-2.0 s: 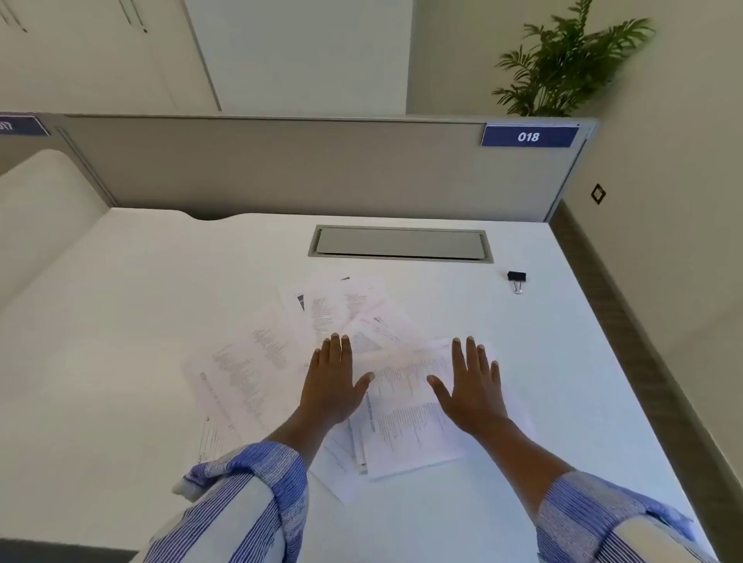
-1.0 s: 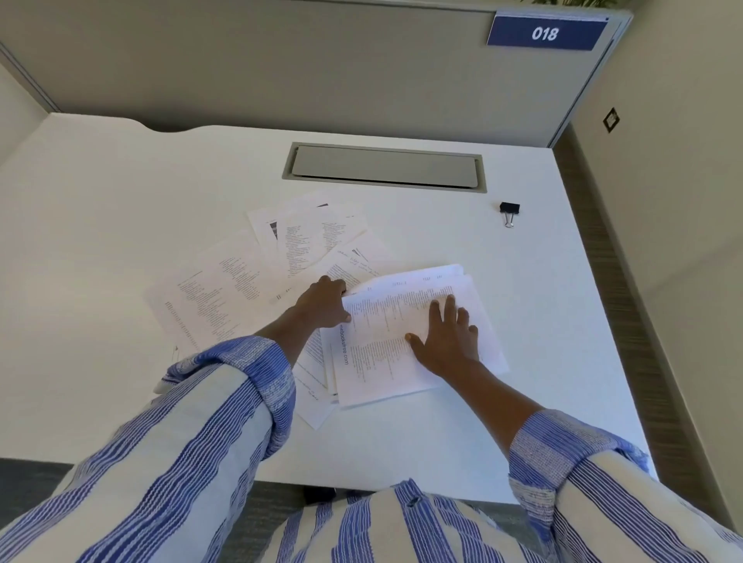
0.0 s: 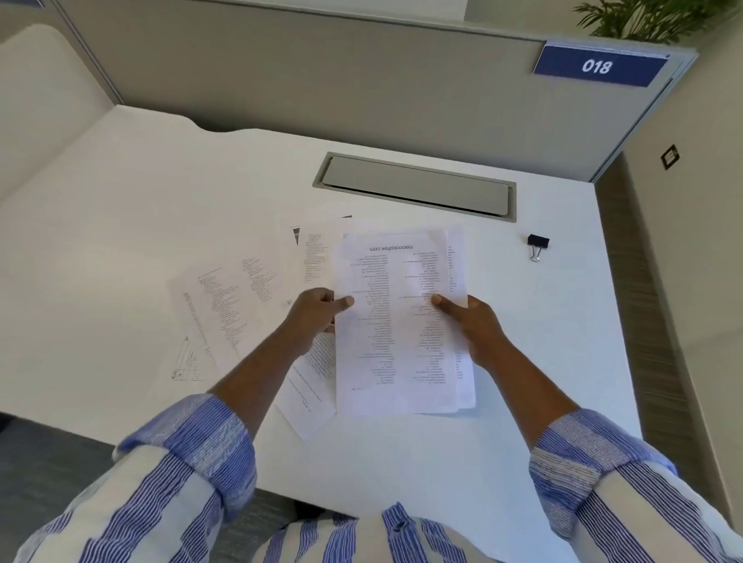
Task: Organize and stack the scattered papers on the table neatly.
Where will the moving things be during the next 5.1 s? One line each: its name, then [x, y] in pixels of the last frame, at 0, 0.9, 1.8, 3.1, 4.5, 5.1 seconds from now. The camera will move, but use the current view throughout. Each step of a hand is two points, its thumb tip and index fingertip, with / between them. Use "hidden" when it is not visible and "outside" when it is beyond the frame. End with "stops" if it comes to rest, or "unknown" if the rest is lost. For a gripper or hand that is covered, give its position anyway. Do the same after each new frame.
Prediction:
bunch of sheets with two-column lists: [402, 323] [393, 353] [397, 334] [415, 323] [413, 275] [499, 337]
left hand: [351, 299]/[341, 307] [376, 300]/[396, 255] [337, 304]/[340, 299] [346, 287]/[345, 290] [357, 294]/[354, 285] [442, 335]/[440, 328]
right hand: [431, 299]/[433, 300] [392, 297]/[391, 286] [431, 326]/[431, 326] [456, 317]/[459, 309] [450, 314]/[446, 291] [551, 354]/[548, 343]

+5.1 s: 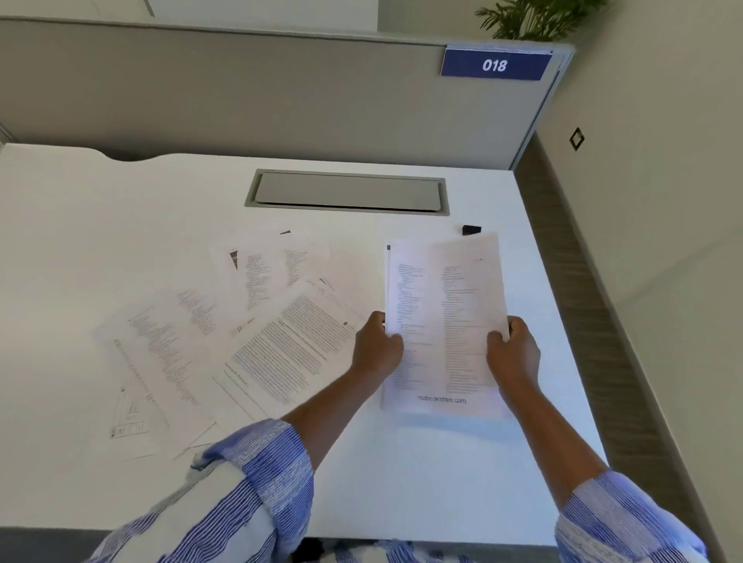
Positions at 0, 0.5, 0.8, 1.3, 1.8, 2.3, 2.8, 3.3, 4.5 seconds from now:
bunch of sheets with two-column lists: [447, 327] [473, 357] stops
text sheet with blue handwriting: [290, 354] [290, 354] [298, 358] [286, 363] [272, 348] [245, 344] [207, 311] [193, 305] [301, 334]
article sheets with a shaded table: hidden hidden hidden [329, 304] [329, 304] [312, 335] [312, 306] [323, 309] [360, 288]
left hand: [394, 336]/[392, 329] [397, 346]/[382, 330] [291, 331]/[255, 315] [275, 354]/[238, 326] [235, 329]/[228, 325] [203, 338]/[197, 337] [167, 327]/[162, 321] [154, 325]/[155, 317] [257, 314]/[255, 312]
right hand: [497, 335]/[492, 325] [513, 351]/[539, 334] [383, 345]/[388, 353] [338, 359]/[340, 367] [342, 334]/[341, 340] [359, 327]/[395, 313] [380, 287]/[392, 293] [405, 292]/[412, 294] [365, 296]/[358, 295]

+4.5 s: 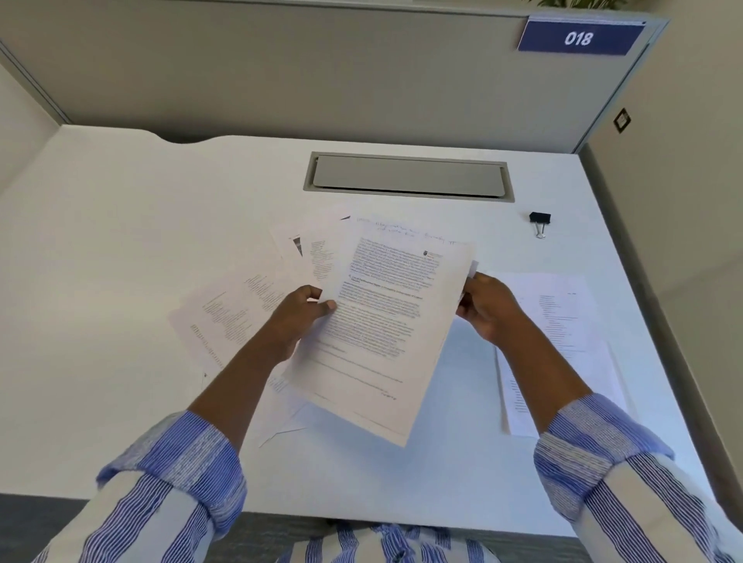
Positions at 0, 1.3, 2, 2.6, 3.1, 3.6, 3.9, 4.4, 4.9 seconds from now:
text sheet with blue handwriting: [381, 323] [496, 275] [541, 345] stops
bunch of sheets with creased spreadsheet: hidden [376, 305] [376, 305] [390, 307] [380, 316] [372, 320] [368, 327] [359, 327] [359, 322]
left hand: [335, 301]/[330, 300] [455, 312]/[455, 297] [518, 366]/[495, 350] [400, 330]/[353, 286] [353, 345]/[327, 337] [318, 303]/[281, 275] [323, 305]/[275, 263] [312, 287]/[289, 281] [311, 313]/[321, 301]
right hand: [446, 285]/[441, 284] [560, 295]/[559, 284] [600, 360]/[615, 347] [478, 331]/[481, 336] [391, 331]/[398, 337] [374, 384]/[385, 335] [384, 393]/[386, 340] [383, 395]/[382, 341] [407, 309]/[411, 300]

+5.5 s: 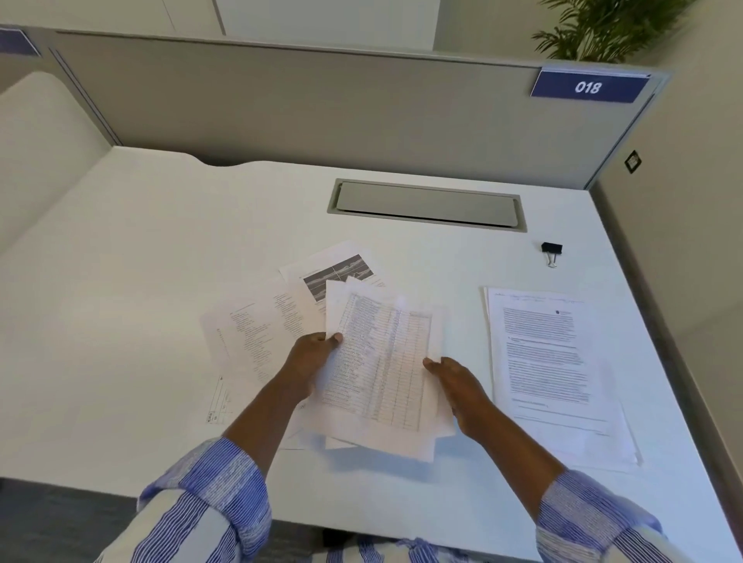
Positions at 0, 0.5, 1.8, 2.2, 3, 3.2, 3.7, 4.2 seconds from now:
bunch of sheets with creased spreadsheet: [377, 366] [411, 308] [554, 370] [532, 363] [519, 358] stops
bunch of sheets with dark scan picture: [339, 284] [339, 284] [339, 284] [339, 284] [358, 305] [355, 300] [366, 293] [321, 330]
left hand: [341, 335]/[339, 348] [364, 312]/[362, 298] [515, 381]/[489, 366] [499, 375]/[473, 362] [308, 348]/[282, 343] [299, 374]/[255, 341] [285, 424]/[262, 346] [279, 397]/[276, 347]
right hand: [426, 360]/[421, 368] [459, 340]/[451, 325] [594, 392]/[629, 376] [567, 384]/[590, 370] [388, 338]/[425, 325] [380, 338]/[417, 320] [387, 327]/[396, 322] [348, 368]/[351, 364]

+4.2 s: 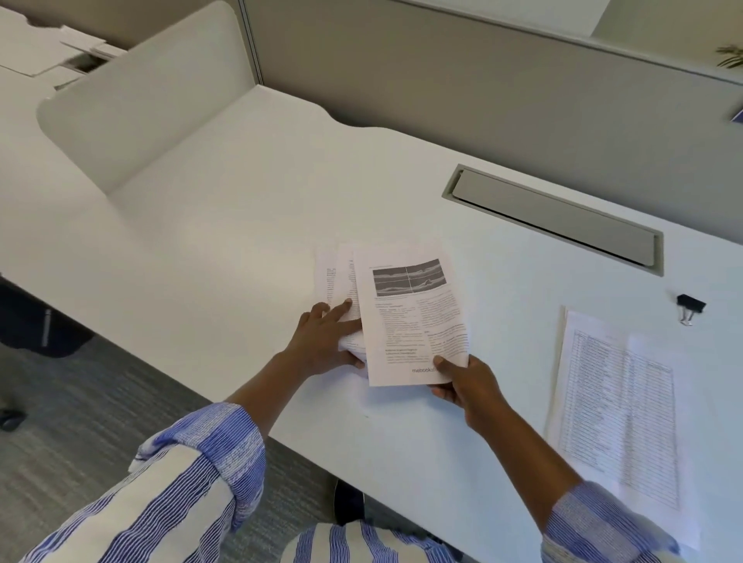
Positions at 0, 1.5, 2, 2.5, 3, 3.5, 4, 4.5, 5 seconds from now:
bunch of sheets with dark scan picture: [412, 313] [493, 298] [525, 287] [544, 338] [618, 418] [612, 406] stops
bunch of sheets with two-column paragraphs: hidden [355, 320] [355, 320] [355, 320] [355, 320] [355, 320] [365, 321] [373, 323] [383, 320]
left hand: [361, 364]/[368, 316] [439, 306]/[445, 292] [466, 319]/[469, 305] [499, 325]/[498, 327] [564, 418]/[554, 408] [505, 381]/[488, 366] [344, 323]/[301, 320] [353, 334]/[310, 321] [356, 303]/[346, 298]
right hand: [435, 360]/[438, 356] [552, 299]/[541, 294] [569, 334]/[568, 318] [626, 354]/[618, 347] [688, 474]/[694, 463] [661, 446]/[689, 442] [446, 350]/[467, 338] [400, 359]/[437, 344] [414, 359]/[443, 345]

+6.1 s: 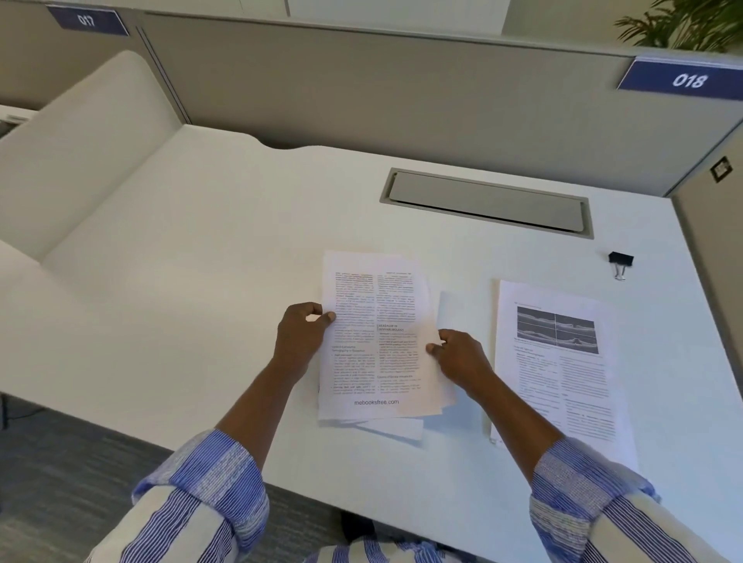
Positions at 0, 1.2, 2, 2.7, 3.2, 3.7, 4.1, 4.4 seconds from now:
bunch of sheets with two-column paragraphs: [376, 337] [415, 304] [483, 330] [563, 379] [564, 370] stops
sheet with sideways printed table: [347, 369] [347, 369] [347, 369] [347, 369] [411, 344] [404, 327] [461, 279] [514, 280]
left hand: [333, 312]/[328, 319] [360, 288]/[362, 287] [429, 301]/[430, 308] [510, 347]/[491, 336] [344, 333]/[310, 338] [370, 336]/[366, 325] [402, 304]/[403, 288] [394, 283]/[393, 290]
right hand: [428, 344]/[426, 343] [476, 301]/[471, 306] [560, 295]/[521, 308] [606, 373]/[640, 361] [425, 342]/[446, 337] [399, 324]/[409, 340] [441, 303]/[439, 311] [493, 298]/[496, 312]

